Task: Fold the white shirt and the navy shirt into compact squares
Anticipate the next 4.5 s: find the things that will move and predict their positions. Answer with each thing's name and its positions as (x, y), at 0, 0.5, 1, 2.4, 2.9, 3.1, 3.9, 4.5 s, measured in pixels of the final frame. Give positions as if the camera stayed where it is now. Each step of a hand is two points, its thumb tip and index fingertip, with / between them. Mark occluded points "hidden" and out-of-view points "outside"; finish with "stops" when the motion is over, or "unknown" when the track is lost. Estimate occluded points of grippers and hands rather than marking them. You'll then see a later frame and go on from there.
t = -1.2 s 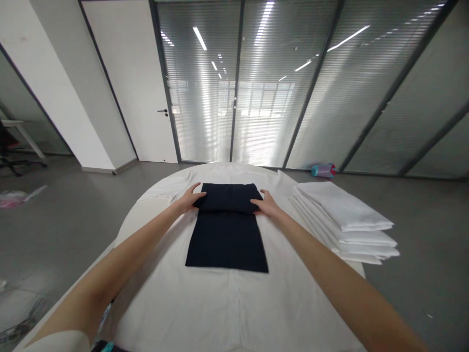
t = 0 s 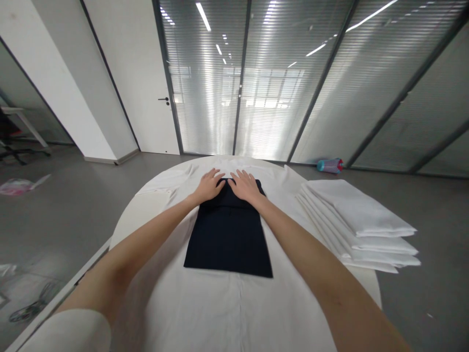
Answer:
navy shirt: (229, 228) (229, 229) (230, 228) (230, 217) (225, 231) (224, 234) (227, 244) (229, 242)
left hand: (224, 185)/(225, 176) (225, 191)/(226, 183) (218, 206)/(226, 200) (238, 238)/(245, 227) (233, 250)/(239, 246) (223, 278)/(233, 265) (213, 262)/(213, 248) (219, 242)/(224, 219)
right hand: (226, 184)/(230, 174) (232, 186)/(237, 180) (248, 209)/(244, 203) (234, 182)/(235, 179) (235, 240)/(232, 241) (240, 253)/(232, 247) (253, 259)/(244, 251) (238, 258)/(238, 229)

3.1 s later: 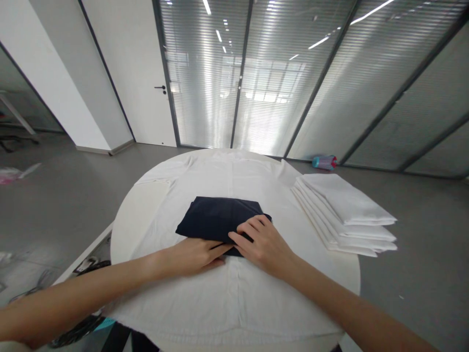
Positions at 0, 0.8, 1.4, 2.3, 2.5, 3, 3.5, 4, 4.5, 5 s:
navy shirt: (224, 221) (227, 230) (228, 229) (227, 228) (233, 197) (231, 219) (230, 218) (329, 153) (355, 196) (356, 193)
left hand: (223, 260)/(232, 249) (213, 246)/(213, 233) (219, 228)/(223, 208) (200, 215)/(206, 188) (203, 194)/(201, 166) (201, 200)/(200, 196) (214, 198)/(211, 198) (279, 134)/(281, 129) (305, 177)/(316, 177) (290, 181)/(302, 178)
right hand: (239, 238)/(231, 233) (251, 243)/(243, 236) (236, 242)/(237, 218) (256, 220)/(257, 200) (266, 201)/(268, 191) (263, 203)/(265, 207) (249, 204)/(256, 201) (364, 158)/(367, 141) (366, 221)/(352, 203) (346, 219)/(341, 203)

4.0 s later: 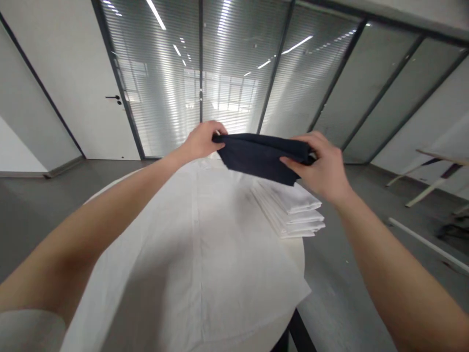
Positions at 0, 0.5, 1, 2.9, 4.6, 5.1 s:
navy shirt: (261, 157) (293, 189) (290, 187) (285, 188) stops
white button-up shirt: (198, 244) (198, 244) (198, 244) (186, 228) (180, 228) (183, 224)
left hand: (224, 143)/(226, 139) (258, 178)/(266, 176) (246, 183)/(255, 179) (84, 173)/(84, 175) unknown
right hand: (282, 160)/(282, 146) (302, 208)/(291, 195) (286, 209)/(282, 196) (207, 193)/(209, 186) (239, 228)/(245, 241) (244, 230)/(251, 243)

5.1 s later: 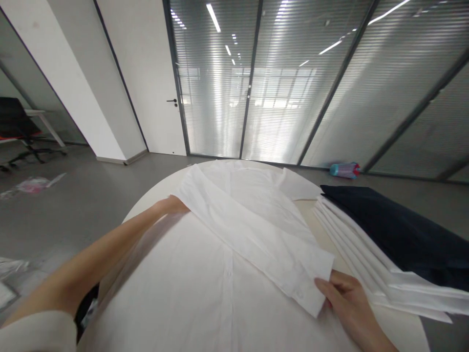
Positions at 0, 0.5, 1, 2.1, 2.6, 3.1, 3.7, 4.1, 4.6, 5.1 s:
left hand: (199, 204)/(199, 196) (190, 174)/(193, 170) (205, 181)/(202, 176) (204, 186)/(202, 178) (213, 193)/(213, 184) (213, 193)/(213, 184) (213, 185)/(215, 185) (212, 180)/(214, 180) (204, 180)/(200, 175) (219, 187)/(219, 179)
right hand: (312, 277)/(323, 300) (310, 261)/(310, 245) (308, 267)/(305, 267) (313, 259)/(311, 258) (308, 267)/(306, 265) (305, 268)/(303, 270) (306, 266)/(304, 269) (312, 264)/(307, 263) (310, 264)/(307, 266) (308, 266)/(306, 266)

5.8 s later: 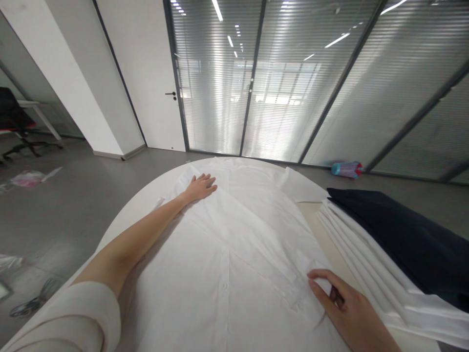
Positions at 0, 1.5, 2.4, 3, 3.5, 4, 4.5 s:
right hand: (311, 281)/(309, 278) (312, 282)/(308, 279) (311, 282)/(308, 279) (321, 271)/(319, 274) (297, 197)/(293, 193) (298, 186)/(301, 184) unknown

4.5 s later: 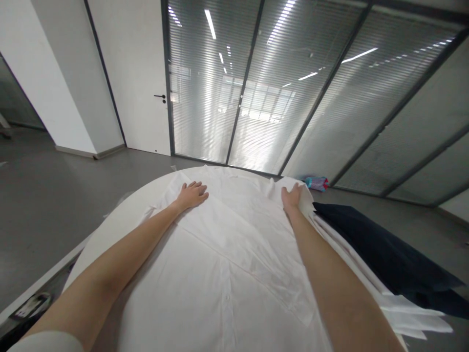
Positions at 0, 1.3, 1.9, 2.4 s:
left hand: (207, 194)/(207, 188) (246, 187)/(251, 191) (223, 198)/(221, 200) (196, 231)/(193, 225)

